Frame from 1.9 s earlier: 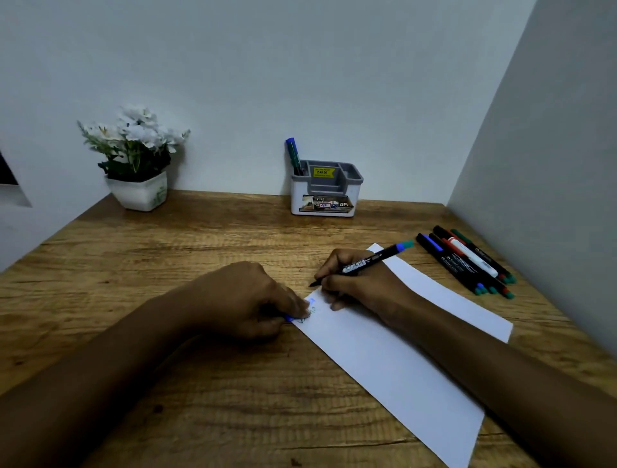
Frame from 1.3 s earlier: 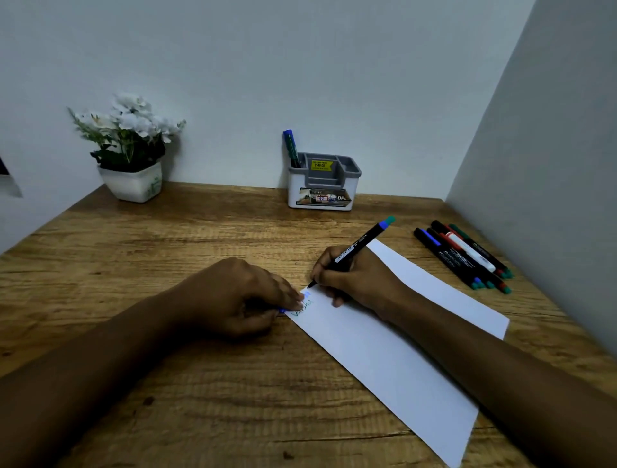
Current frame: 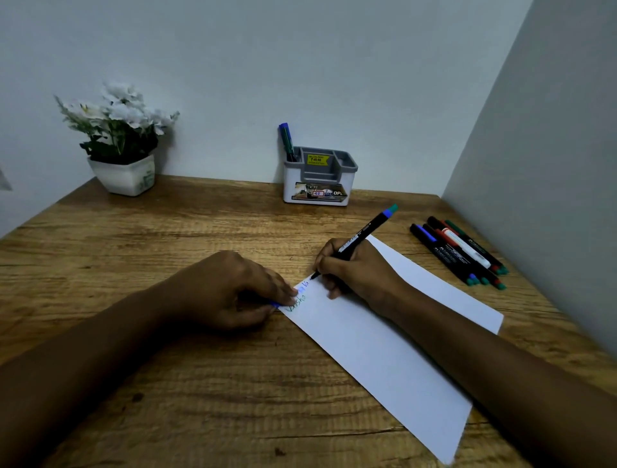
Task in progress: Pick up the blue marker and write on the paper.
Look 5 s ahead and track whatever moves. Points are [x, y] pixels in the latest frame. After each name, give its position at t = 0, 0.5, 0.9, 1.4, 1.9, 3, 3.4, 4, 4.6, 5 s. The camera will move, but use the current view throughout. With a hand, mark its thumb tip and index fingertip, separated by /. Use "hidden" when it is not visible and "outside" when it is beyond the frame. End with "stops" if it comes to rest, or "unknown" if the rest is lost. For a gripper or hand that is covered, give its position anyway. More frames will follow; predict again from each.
blue marker with black barrel: [357, 240] [359, 237] [359, 243] [357, 244] [356, 242] [360, 240] [360, 238] [376, 231] [356, 228] [358, 227]
blue marker cap: [275, 306] [273, 305] [273, 303] [272, 303] [271, 302] [272, 302] [271, 303] [283, 276] [262, 224] [264, 220]
left hand: [272, 307]/[295, 299] [272, 308]/[291, 298] [270, 307]/[291, 297] [270, 307]/[290, 298] [269, 306]/[289, 297] [272, 307]/[292, 297] [270, 308]/[294, 295] [283, 280]/[295, 270] [242, 212]/[256, 211] [243, 212]/[257, 210]
right hand: [317, 265]/[316, 270] [316, 255]/[318, 262] [319, 271]/[314, 272] [319, 271]/[317, 274] [317, 268]/[315, 272] [321, 263]/[324, 269] [321, 261]/[324, 267] [331, 235]/[342, 234] [324, 228]/[323, 227] [323, 227]/[328, 226]

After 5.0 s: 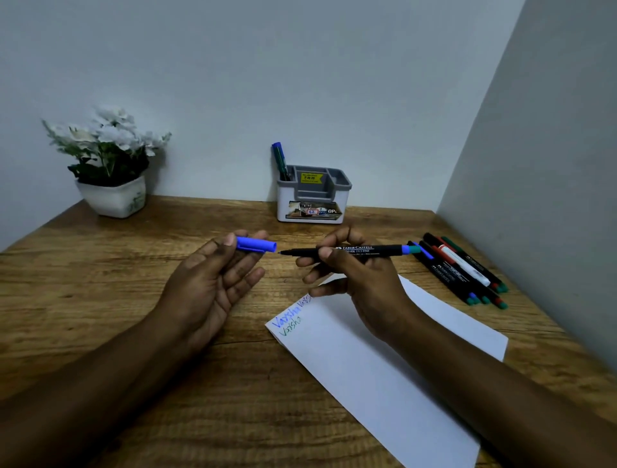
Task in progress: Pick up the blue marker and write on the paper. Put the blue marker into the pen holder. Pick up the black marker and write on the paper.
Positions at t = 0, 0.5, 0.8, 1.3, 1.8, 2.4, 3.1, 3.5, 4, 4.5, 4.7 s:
blue marker with black barrel: [353, 251] [338, 257] [337, 256] [329, 140] [284, 165] [285, 173] stops
black marker: [441, 274] [441, 274] [441, 274] [441, 274] [441, 274] [441, 274] [432, 274] [382, 260] [334, 275] [359, 278] [377, 263]
blue marker cap: [255, 244] [283, 255] [282, 249] [353, 104] [282, 151] [281, 156] stops
black marker cap: [414, 250] [414, 250] [414, 250] [414, 250] [414, 250] [414, 250] [405, 254] [343, 220] [300, 257] [199, 215] [232, 229]
left hand: [234, 236]/[248, 233] [266, 256]/[272, 246] [268, 245]/[274, 235] [298, 325]/[282, 260] [294, 319]/[283, 261] [301, 325]/[290, 266] [303, 326]/[295, 268] [291, 246]/[295, 229] [295, 253]/[297, 241] [192, 213]/[194, 211] [221, 222]/[222, 214]
right hand: [317, 250]/[322, 249] [304, 262]/[305, 254] [302, 260]/[299, 249] [332, 140]/[340, 126] [282, 175]/[290, 167] [367, 214]/[372, 213] [418, 266]/[435, 267] [360, 248]/[366, 252] [315, 276]/[323, 279] [336, 280]/[348, 279] [351, 259]/[358, 256]

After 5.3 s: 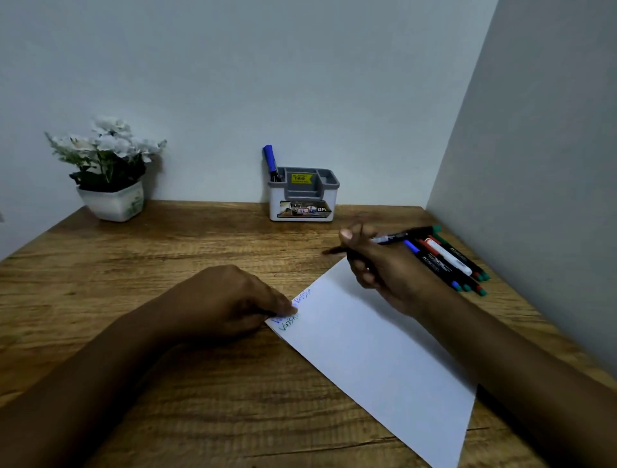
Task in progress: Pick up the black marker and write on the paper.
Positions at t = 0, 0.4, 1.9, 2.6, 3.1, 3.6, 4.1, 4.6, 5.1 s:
black marker: [381, 240] [345, 266] [341, 262] [346, 259] [347, 258] [349, 257] [357, 252] [370, 240] [357, 246]
left hand: [268, 314]/[297, 309] [269, 318]/[297, 314] [261, 317]/[296, 315] [264, 318]/[297, 316] [259, 318]/[296, 315] [261, 320]/[296, 316] [262, 320]/[297, 316] [277, 265]/[276, 250] [274, 262]/[265, 246]
right hand: [337, 237]/[346, 246] [312, 292]/[305, 293] [313, 290]/[308, 295] [316, 284]/[312, 290] [315, 283]/[313, 289] [319, 281]/[321, 288] [327, 271]/[329, 280] [328, 253]/[333, 246] [333, 245]/[327, 245]

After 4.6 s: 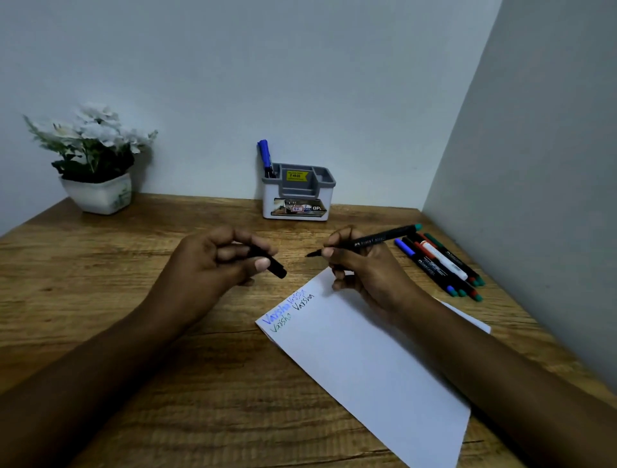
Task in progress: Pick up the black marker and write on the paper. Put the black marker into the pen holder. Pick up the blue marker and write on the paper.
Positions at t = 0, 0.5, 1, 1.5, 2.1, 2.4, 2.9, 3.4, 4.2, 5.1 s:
black marker: [365, 241] [351, 247] [335, 259] [331, 265] [333, 172] [292, 121] [266, 168] stops
blue marker with black barrel: [426, 267] [426, 267] [426, 267] [426, 267] [426, 267] [426, 267] [426, 267] [426, 267] [394, 252] [340, 256]
black marker cap: [270, 263] [268, 252] [287, 264] [281, 263] [348, 133] [302, 90] [261, 153] stops
blue marker cap: [405, 248] [405, 248] [405, 248] [405, 248] [405, 248] [405, 248] [405, 248] [405, 248] [371, 224] [309, 227]
left hand: [267, 265]/[267, 249] [263, 262]/[255, 244] [283, 265]/[281, 258] [280, 272]/[280, 258] [282, 303]/[281, 265] [285, 313]/[282, 263] [286, 317]/[284, 262] [289, 312]/[283, 261] [298, 282]/[281, 252] [307, 214]/[316, 208]
right hand: [321, 253]/[327, 246] [327, 245]/[320, 246] [304, 259]/[312, 259] [296, 266]/[305, 263] [333, 172]/[337, 165] [290, 124]/[300, 107] [277, 169]/[281, 165] [384, 224]/[384, 224] [383, 240]/[398, 250] [320, 237]/[323, 255]

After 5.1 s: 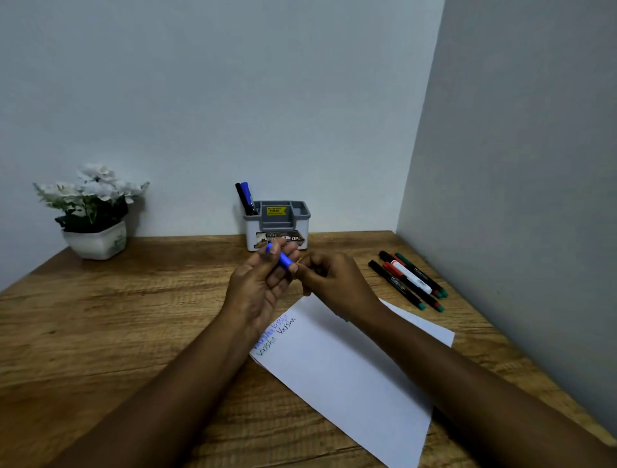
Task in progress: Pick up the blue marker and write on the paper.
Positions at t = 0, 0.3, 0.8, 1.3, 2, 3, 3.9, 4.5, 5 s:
blue marker with black barrel: [308, 280] [304, 277] [316, 271] [345, 232] [320, 278] [317, 277] [319, 276] [322, 276] [325, 274]
blue marker cap: [281, 257] [277, 256] [153, 243] [263, 277] [264, 336] stops
left hand: [278, 246]/[287, 240] [272, 244]/[278, 239] [148, 231]/[143, 230] [270, 282]/[280, 276] [262, 340]/[284, 328] stops
right hand: [291, 265]/[296, 280] [286, 265]/[295, 280] [296, 265]/[306, 266] [331, 246]/[320, 240] [295, 299]/[294, 302] [293, 298]/[293, 302] [297, 297]/[296, 302] [299, 296]/[298, 300] [300, 294]/[303, 298]

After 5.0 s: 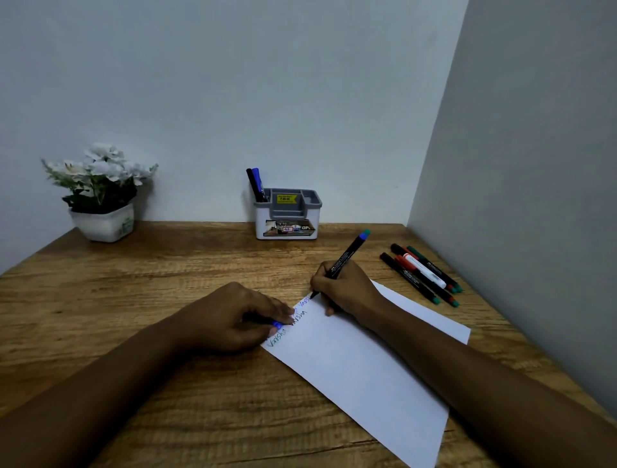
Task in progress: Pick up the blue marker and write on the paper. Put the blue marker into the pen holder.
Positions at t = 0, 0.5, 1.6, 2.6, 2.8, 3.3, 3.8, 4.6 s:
blue marker with black barrel: [340, 263] [341, 261] [414, 235] [319, 259] [318, 261] [316, 253] [315, 188] [265, 194]
blue marker cap: [277, 325] [276, 324] [264, 277] [279, 267] [283, 272] [278, 253] [306, 166] [261, 180]
left hand: [272, 329]/[295, 316] [273, 328]/[294, 316] [264, 273]/[268, 265] [269, 273]/[269, 265] [277, 276]/[275, 272] [278, 275]/[273, 247] [293, 316]/[271, 264] [283, 305]/[269, 264]
right hand: [312, 284]/[316, 288] [313, 278]/[318, 285] [377, 227]/[383, 229] [308, 255]/[311, 261] [302, 259]/[306, 266] [301, 256]/[295, 245] [310, 184]/[311, 179] [262, 195]/[275, 191]

